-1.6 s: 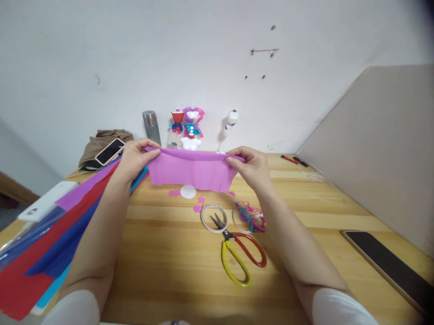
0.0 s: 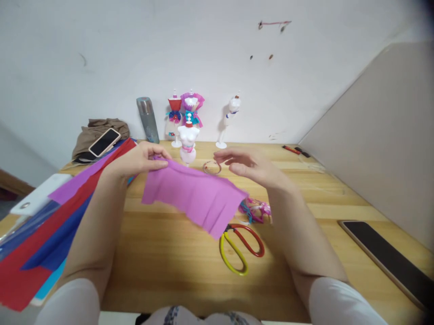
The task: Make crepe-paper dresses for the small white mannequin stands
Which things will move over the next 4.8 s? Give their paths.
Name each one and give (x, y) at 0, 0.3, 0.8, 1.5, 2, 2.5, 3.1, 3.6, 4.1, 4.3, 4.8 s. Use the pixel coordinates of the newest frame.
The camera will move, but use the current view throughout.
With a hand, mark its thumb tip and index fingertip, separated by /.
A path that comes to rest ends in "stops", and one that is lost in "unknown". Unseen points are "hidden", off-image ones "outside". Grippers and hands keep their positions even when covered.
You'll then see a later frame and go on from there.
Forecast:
pink crepe paper piece: (192, 195) (194, 203) (207, 177) (200, 182) (196, 165) (190, 169) (194, 175) (194, 170) (192, 168) (191, 169) (196, 169)
left hand: (171, 168)/(170, 165) (202, 179)/(197, 172) (195, 176)/(195, 174) (179, 181)/(175, 185) (164, 159)/(157, 156) (156, 150)/(154, 142) (150, 152)/(153, 148) (162, 156)/(164, 150) (160, 157)/(158, 156) (158, 157)/(156, 157) (158, 161)/(157, 162)
right hand: (223, 169)/(214, 159) (198, 188)/(188, 181) (222, 155)/(226, 133) (223, 159)/(223, 159) (226, 151)/(226, 152) (231, 149)/(229, 145) (240, 147)/(236, 147) (226, 153)/(228, 150) (227, 153)/(231, 155) stops

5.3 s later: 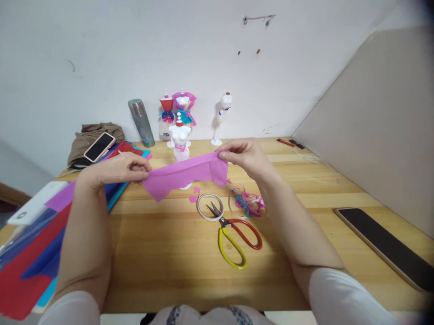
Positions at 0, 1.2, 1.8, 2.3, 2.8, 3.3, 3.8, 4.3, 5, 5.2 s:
pink crepe paper piece: (186, 173) (183, 175) (183, 174) (191, 177) (195, 178) (190, 177) (189, 176) (187, 175) (185, 185) (188, 184)
left hand: (148, 177)/(146, 181) (168, 162)/(149, 166) (167, 157)/(154, 158) (169, 162)/(154, 158) (177, 161)/(178, 157) (171, 161)/(171, 160) (167, 164)/(169, 168) (161, 163)/(166, 166) (174, 167)/(169, 171) (174, 169)/(167, 173)
right hand: (216, 155)/(218, 153) (214, 154)/(219, 149) (215, 152)/(221, 152) (215, 151)/(220, 151) (214, 152)/(216, 148) (214, 150)/(217, 150) (212, 155)/(214, 154) (209, 156)/(211, 156) (212, 162)/(211, 162) (212, 164)/(213, 163)

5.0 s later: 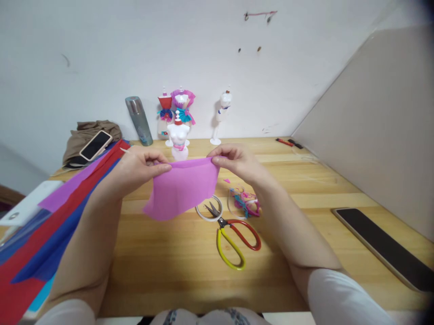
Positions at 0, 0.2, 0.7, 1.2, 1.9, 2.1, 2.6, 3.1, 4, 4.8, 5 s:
pink crepe paper piece: (184, 186) (187, 185) (194, 186) (193, 193) (207, 192) (214, 192) (204, 194) (198, 191) (193, 191) (202, 182) (201, 191)
left hand: (172, 167)/(167, 171) (172, 169)/(165, 174) (177, 166)/(168, 171) (180, 175)/(164, 173) (191, 172)/(191, 162) (202, 176)/(201, 167) (199, 168)/(186, 180) (194, 171)/(186, 177) (189, 172)/(183, 176) (176, 182)/(174, 184) (180, 177)/(181, 172)
right hand: (211, 162)/(211, 162) (211, 164)/(212, 164) (215, 164)/(216, 160) (225, 161)/(224, 162) (227, 165)/(226, 166) (221, 166)/(223, 165) (213, 171)/(219, 169) (217, 169)/(225, 169) (209, 169)/(211, 167) (203, 163)/(208, 158) (187, 172)/(193, 166)

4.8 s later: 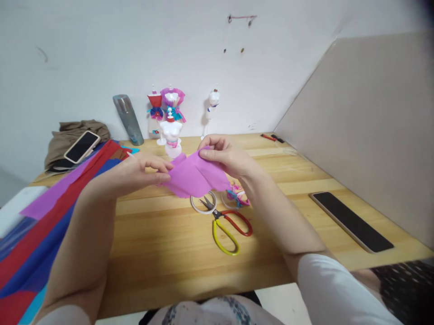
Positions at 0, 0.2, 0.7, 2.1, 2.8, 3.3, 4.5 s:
pink crepe paper piece: (197, 176) (196, 183) (198, 181) (185, 191) (185, 174) (181, 173) (183, 169)
left hand: (172, 177)/(170, 180) (176, 172)/(176, 168) (183, 172)/(178, 172) (186, 172)/(179, 172) (168, 152)/(161, 153) (166, 151)/(157, 150) (159, 146)/(157, 144)
right hand: (197, 157)/(201, 152) (182, 166)/(188, 161) (186, 156)/(190, 153) (181, 167)/(184, 162) (203, 153)/(207, 151) (204, 150)/(208, 148) (208, 146)/(206, 141)

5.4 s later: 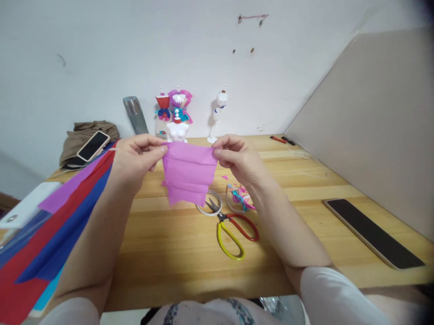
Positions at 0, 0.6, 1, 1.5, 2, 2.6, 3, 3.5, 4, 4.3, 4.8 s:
left hand: (172, 149)/(167, 148) (169, 148)/(167, 147) (172, 149)/(168, 149) (173, 150)/(171, 149) (174, 148)/(170, 148) (174, 149)/(171, 149) (175, 146)/(172, 150) (171, 143)/(168, 147) (173, 145)/(168, 147) (174, 145)/(167, 144) (171, 145)/(170, 139)
right hand: (212, 153)/(214, 150) (210, 148)/(214, 144) (211, 154)/(208, 139) (209, 157)/(214, 153) (207, 153)/(214, 154) (211, 149)/(216, 150) (210, 147)/(216, 148) (209, 148)/(214, 149) (207, 150)/(214, 149) (207, 150)/(213, 146) (207, 148)/(207, 141)

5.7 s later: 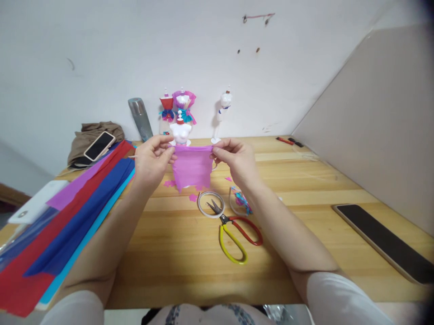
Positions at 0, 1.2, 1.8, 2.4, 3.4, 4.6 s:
left hand: (176, 148)/(174, 143) (179, 151)/(173, 152) (174, 153)/(172, 153) (177, 151)/(171, 151) (178, 151)/(172, 151) (179, 147)/(173, 147)

